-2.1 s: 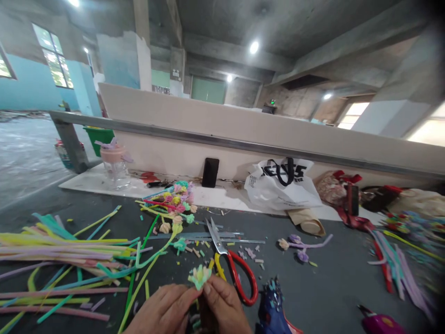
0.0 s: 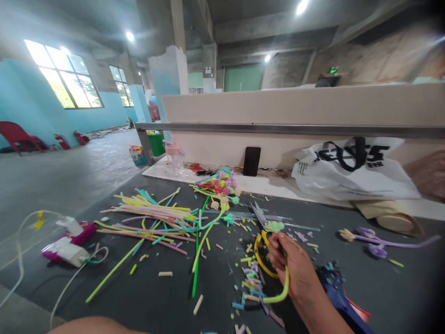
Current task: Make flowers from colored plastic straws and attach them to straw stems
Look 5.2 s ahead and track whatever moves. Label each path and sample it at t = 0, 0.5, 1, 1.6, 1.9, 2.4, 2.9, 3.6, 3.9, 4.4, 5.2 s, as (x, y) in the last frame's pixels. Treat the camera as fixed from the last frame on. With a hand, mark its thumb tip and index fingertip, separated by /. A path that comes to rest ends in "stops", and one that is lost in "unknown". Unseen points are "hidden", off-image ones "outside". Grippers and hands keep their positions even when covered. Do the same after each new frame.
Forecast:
mint flower on a yellow-green straw stem: (286, 269) (283, 267) (282, 265) (286, 272) (286, 273) (280, 265) (284, 266) (283, 274) (263, 273) (260, 279) (257, 283)
right hand: (274, 232)/(273, 242) (271, 233)/(271, 243) (270, 231)/(270, 244) (276, 233)/(272, 246) (275, 233)/(273, 246) (271, 232)/(269, 244) (274, 232)/(272, 243) (270, 235)/(266, 247) (251, 244)/(249, 260) (244, 249)/(244, 268) (241, 260)/(241, 275)

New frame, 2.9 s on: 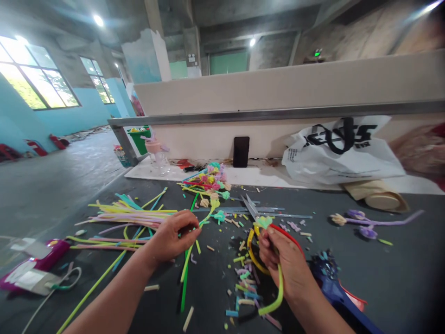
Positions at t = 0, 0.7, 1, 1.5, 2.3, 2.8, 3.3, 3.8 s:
mint flower on a yellow-green straw stem: (279, 265) (277, 275) (256, 277) (253, 285) (250, 290) (262, 288) (286, 273) (291, 271)
left hand: (198, 233)/(198, 237) (197, 224)/(202, 221) (225, 260)/(235, 244) (224, 259)/(236, 246) (225, 269)/(240, 249) (220, 263)/(233, 234) (211, 240)/(221, 222) (167, 222)/(177, 213)
right hand: (266, 228)/(265, 240) (262, 232)/(259, 246) (242, 245)/(241, 262) (234, 252)/(236, 272) (231, 266)/(233, 281) (242, 247)/(243, 266) (268, 232)/(267, 240) (276, 231)/(274, 237)

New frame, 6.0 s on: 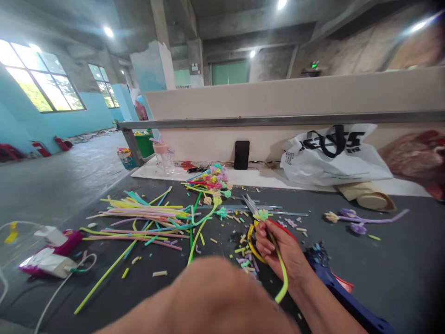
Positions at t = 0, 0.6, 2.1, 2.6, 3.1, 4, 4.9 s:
mint flower on a yellow-green straw stem: (280, 252) (277, 253) (282, 257) (281, 251) (281, 256) (268, 282) (262, 288)
yellow and teal flower sprig with long stems: (207, 217) (207, 218) (215, 226) (213, 226) stops
right hand: (265, 220)/(263, 228) (262, 221)/(261, 231) (268, 224)/(266, 230) (266, 221)/(264, 225) (266, 222)/(265, 228) (240, 242)/(241, 255) (232, 262)/(236, 280)

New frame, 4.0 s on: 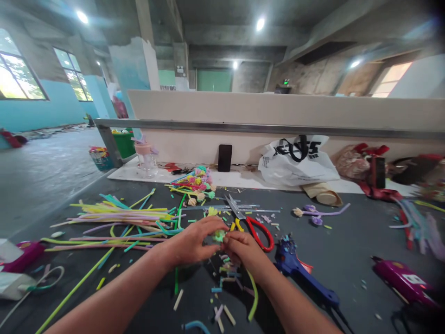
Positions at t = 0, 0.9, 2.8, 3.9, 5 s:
mint flower on a yellow-green straw stem: (246, 270) (241, 277) (248, 272) (244, 283) (237, 247)
left hand: (217, 247)/(230, 231) (208, 266)/(217, 259) unknown
right hand: (223, 237)/(224, 250) (216, 256)/(218, 273) (225, 235)/(224, 246) (219, 253)/(220, 266) (268, 219)/(261, 206)

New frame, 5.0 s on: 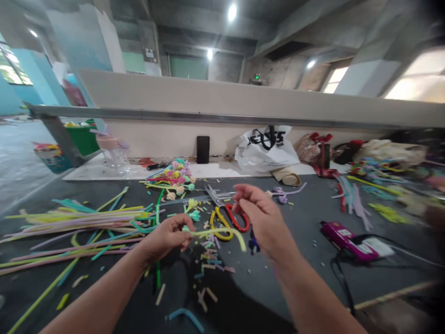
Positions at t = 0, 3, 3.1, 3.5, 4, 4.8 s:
mint flower on a yellow-green straw stem: (216, 231) (201, 221) (201, 221) (201, 223) (203, 220) (206, 222)
blue hot glue gun: (254, 241) hidden hidden (225, 256) stops
left hand: (194, 236)/(192, 232) (184, 228)/(184, 223) (184, 228)/(184, 224) (185, 229)/(186, 225) stops

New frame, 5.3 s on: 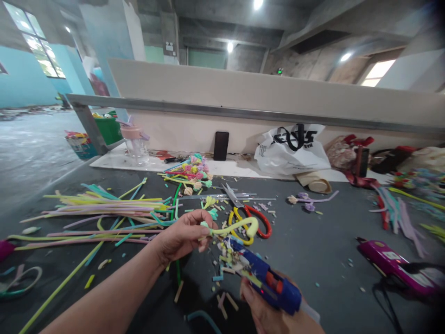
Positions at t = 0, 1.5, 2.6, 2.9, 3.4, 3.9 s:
mint flower on a yellow-green straw stem: (233, 225) (243, 236) (256, 261) (256, 263) (259, 264) (255, 269)
blue hot glue gun: (266, 276) (301, 236) stops
left hand: (210, 231)/(210, 228) (213, 236)/(212, 231) (222, 243)/(217, 236) (222, 245)/(217, 238) stops
right hand: (240, 284)/(248, 302) (303, 240)/(307, 234) (224, 245)/(226, 244) (224, 244)/(224, 246) (224, 246)/(223, 245) (224, 249)/(223, 249)

